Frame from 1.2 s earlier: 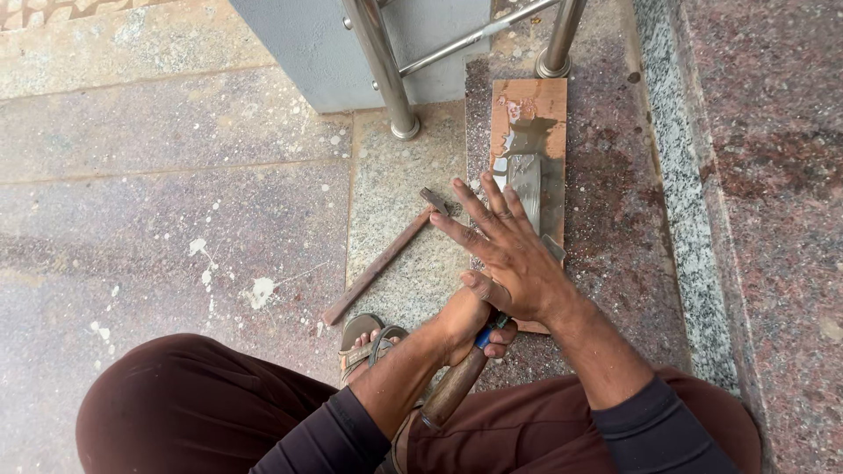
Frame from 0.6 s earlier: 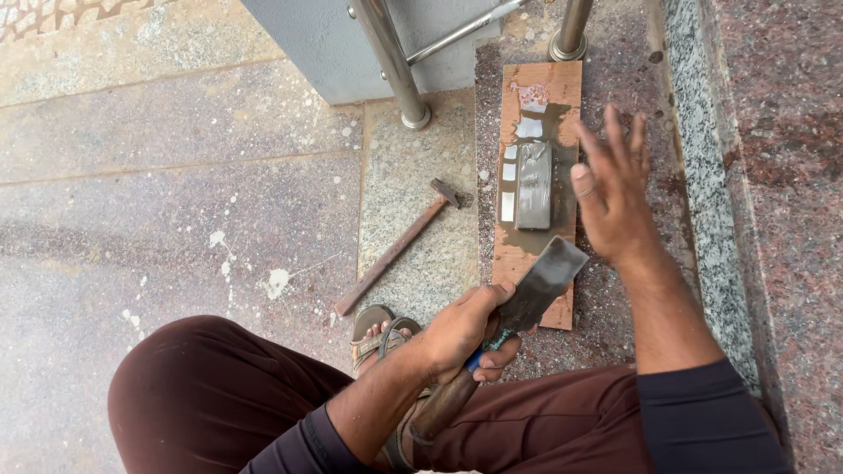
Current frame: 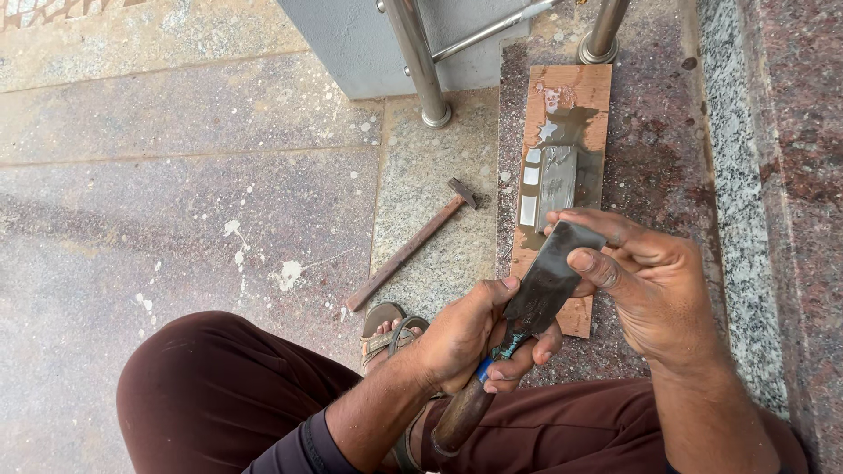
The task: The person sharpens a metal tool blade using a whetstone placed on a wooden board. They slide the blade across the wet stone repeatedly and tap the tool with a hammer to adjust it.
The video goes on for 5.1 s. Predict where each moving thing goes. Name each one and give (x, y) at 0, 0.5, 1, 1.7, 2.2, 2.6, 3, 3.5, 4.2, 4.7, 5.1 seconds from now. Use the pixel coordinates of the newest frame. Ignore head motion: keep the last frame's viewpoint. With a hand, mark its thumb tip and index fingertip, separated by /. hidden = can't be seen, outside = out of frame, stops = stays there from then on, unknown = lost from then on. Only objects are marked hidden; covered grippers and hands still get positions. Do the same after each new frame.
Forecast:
wide chisel with wooden handle and blue collar: (515, 336) (515, 334) (499, 301) (516, 310) (514, 317) (532, 307) (551, 301) (552, 258) (549, 250) (538, 246) (533, 241)
left hand: (508, 279)/(551, 314) (522, 279)/(557, 314) (548, 305)/(535, 239) (552, 324)/(541, 263) (567, 327)/(554, 256) (581, 319)/(570, 247) (597, 313)/(590, 245) (591, 269)/(573, 227) (593, 253)/(567, 223) (576, 252)/(555, 220) (576, 242)/(556, 208)
right hand: (580, 257)/(570, 221) (582, 253)/(585, 197) (600, 248)/(594, 238) (618, 220)/(592, 245) (722, 173)/(698, 179) (693, 233)/(700, 221) (747, 175)/(750, 160) unknown

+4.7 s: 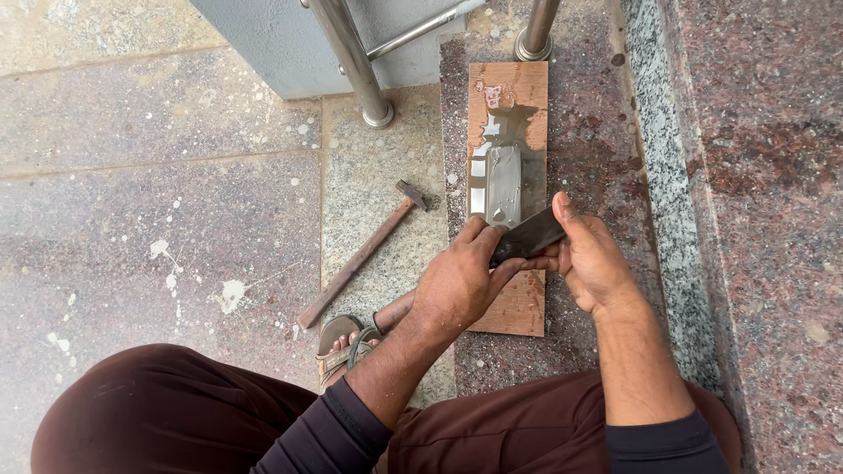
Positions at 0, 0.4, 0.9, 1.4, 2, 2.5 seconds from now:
left hand: (522, 266)/(500, 232) (521, 256)/(501, 220) (521, 256)/(501, 222) (524, 263)/(501, 222) (488, 267)/(470, 258) (459, 262)/(439, 258)
right hand: (565, 197)/(534, 225) (588, 197)/(539, 214) (623, 186)/(562, 197) (541, 220)/(535, 215) (596, 191)/(573, 202) (464, 213)/(481, 220)

